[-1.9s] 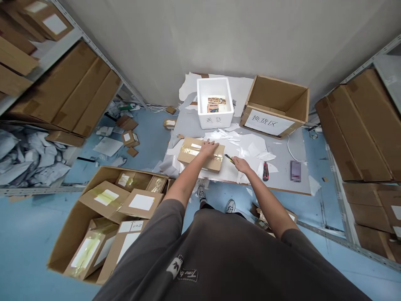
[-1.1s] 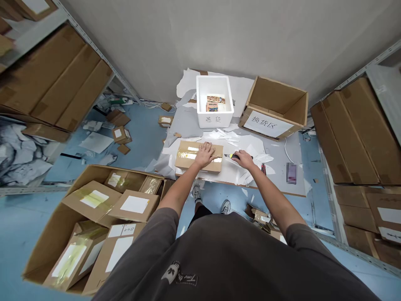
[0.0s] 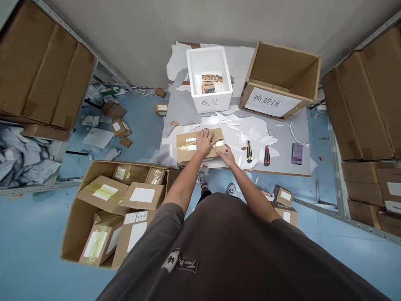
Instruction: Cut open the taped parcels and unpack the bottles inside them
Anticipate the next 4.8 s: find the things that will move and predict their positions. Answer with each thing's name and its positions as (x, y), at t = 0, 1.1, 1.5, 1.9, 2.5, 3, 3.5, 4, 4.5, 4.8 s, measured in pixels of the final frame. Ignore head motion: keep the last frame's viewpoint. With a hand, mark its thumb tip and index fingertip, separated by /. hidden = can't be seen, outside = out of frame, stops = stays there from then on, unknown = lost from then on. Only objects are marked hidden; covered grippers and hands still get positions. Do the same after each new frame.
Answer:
larger cardboard parcel with paper filler: (200, 145) (208, 149) (208, 149) (207, 155) (200, 144) (193, 143) (190, 142) (184, 143) stops
green and pink product box: hidden (207, 149) (207, 149) (207, 149) (207, 149) (191, 137) (182, 135) (236, 131) (236, 146) (235, 142)
left hand: (218, 139)/(214, 134) (201, 151)/(200, 148) (206, 155)/(204, 161) (208, 181)/(207, 168) (199, 168)/(199, 168) (191, 166)/(190, 166) (187, 166)/(187, 165) (230, 141)/(228, 128) (228, 145)/(236, 141) (229, 148)/(233, 135)

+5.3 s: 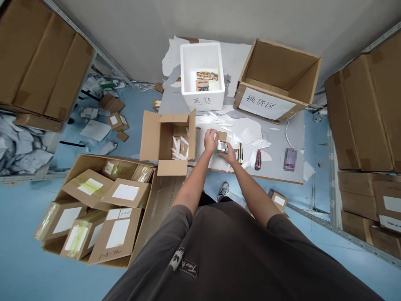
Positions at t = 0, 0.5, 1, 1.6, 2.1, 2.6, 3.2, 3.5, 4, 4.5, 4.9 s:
green and pink product box: (222, 145) (218, 146) (218, 146) (218, 148) (216, 150) (211, 172) stops
pale green bottle with metal lid: (222, 146) (221, 146) (219, 148) (219, 146) (221, 138) (224, 132) (218, 127) (220, 128) (218, 132) stops
left hand: (217, 138)/(219, 134) (216, 144)/(221, 139) (220, 155)/(221, 141) (219, 154)/(220, 142) (221, 154)/(218, 133) (224, 153)/(216, 122) (217, 157)/(215, 122) (221, 155)/(209, 115) (219, 160)/(207, 118) (219, 162)/(211, 119) (221, 163)/(209, 117)

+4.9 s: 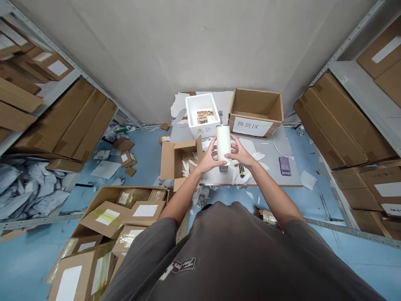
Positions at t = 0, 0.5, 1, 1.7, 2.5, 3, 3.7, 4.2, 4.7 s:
pale green bottle with metal lid: (224, 145) (224, 142) (220, 144) (223, 151) (223, 151) (225, 159) (224, 162) hidden hidden
left hand: (229, 163)/(215, 135) (228, 161)/(214, 133) (228, 161)/(212, 135) (222, 153)/(214, 133) (226, 148)/(229, 141) (229, 163)/(228, 156) (219, 156)/(217, 154) (222, 161)/(218, 152) (223, 165)/(224, 161)
right hand: (223, 156)/(228, 134) (222, 154)/(228, 135) (219, 156)/(225, 136) (222, 159)/(227, 137) (224, 167)/(226, 151) (223, 167)/(225, 157) (223, 168)/(226, 157) (224, 163)/(227, 153) (226, 162)/(224, 159)

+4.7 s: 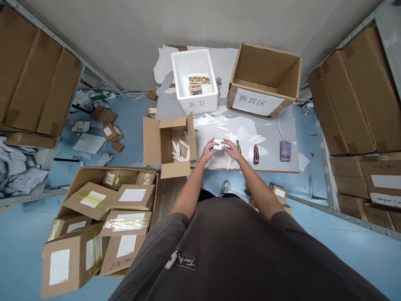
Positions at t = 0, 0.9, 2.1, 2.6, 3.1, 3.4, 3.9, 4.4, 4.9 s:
larger cardboard parcel with paper filler: (172, 145) (172, 145) (172, 145) (172, 145) (172, 145) (174, 146) (183, 144) (201, 137) (330, 184)
green and pink product box: (219, 147) (220, 148) (260, 82) stops
left hand: (217, 150)/(219, 146) (219, 154)/(216, 141) (267, 74)/(260, 64) (264, 53)/(252, 53) (208, 76)/(202, 67) (160, 128)/(155, 117) (172, 170)/(173, 166) (187, 166)/(188, 167) (298, 203)/(304, 204)
right hand: (221, 147)/(219, 143) (220, 154)/(221, 141) (269, 78)/(267, 70) (274, 65)/(280, 58) (229, 68)/(226, 59) (175, 123)/(178, 109) (191, 167)/(189, 160) (213, 168)/(213, 165) (313, 220)/(320, 217)

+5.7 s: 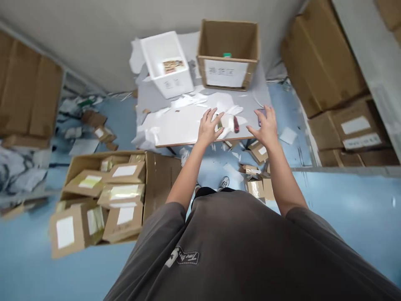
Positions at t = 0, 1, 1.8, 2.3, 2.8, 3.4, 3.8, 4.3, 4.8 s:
small taped parcel with white label: (73, 229) (73, 229) (88, 226) (89, 227) (73, 231) (131, 139) (183, 125) (180, 121) (181, 122)
left hand: (224, 129)/(223, 114) (64, 240)/(36, 250) (107, 235)/(75, 241) (108, 236)/(76, 237) (93, 245)/(59, 241) (132, 161)/(122, 137) (178, 140)/(176, 122) (186, 130)/(171, 125) (176, 138)/(175, 127)
right hand: (245, 128)/(252, 111) (55, 221)/(17, 221) (105, 213)/(80, 220) (110, 212)/(70, 231) (99, 216)/(49, 237) (153, 144)/(121, 129) (193, 132)/(181, 118) (192, 129)/(186, 115) (187, 138)/(186, 127)

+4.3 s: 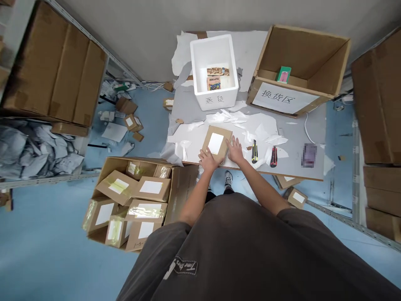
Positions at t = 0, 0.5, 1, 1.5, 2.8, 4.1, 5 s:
left hand: (223, 157)/(207, 147) (209, 161)/(210, 148) (209, 143)/(205, 132) (205, 145)/(200, 136) (209, 164)/(210, 149) (210, 142)/(207, 132) (211, 158)/(213, 147)
right hand: (227, 155)/(225, 139) (221, 164)/(222, 151) (225, 144)/(228, 138) (222, 139)/(227, 136) (222, 140)/(226, 138) (223, 140)/(223, 133) (219, 159)/(219, 149)

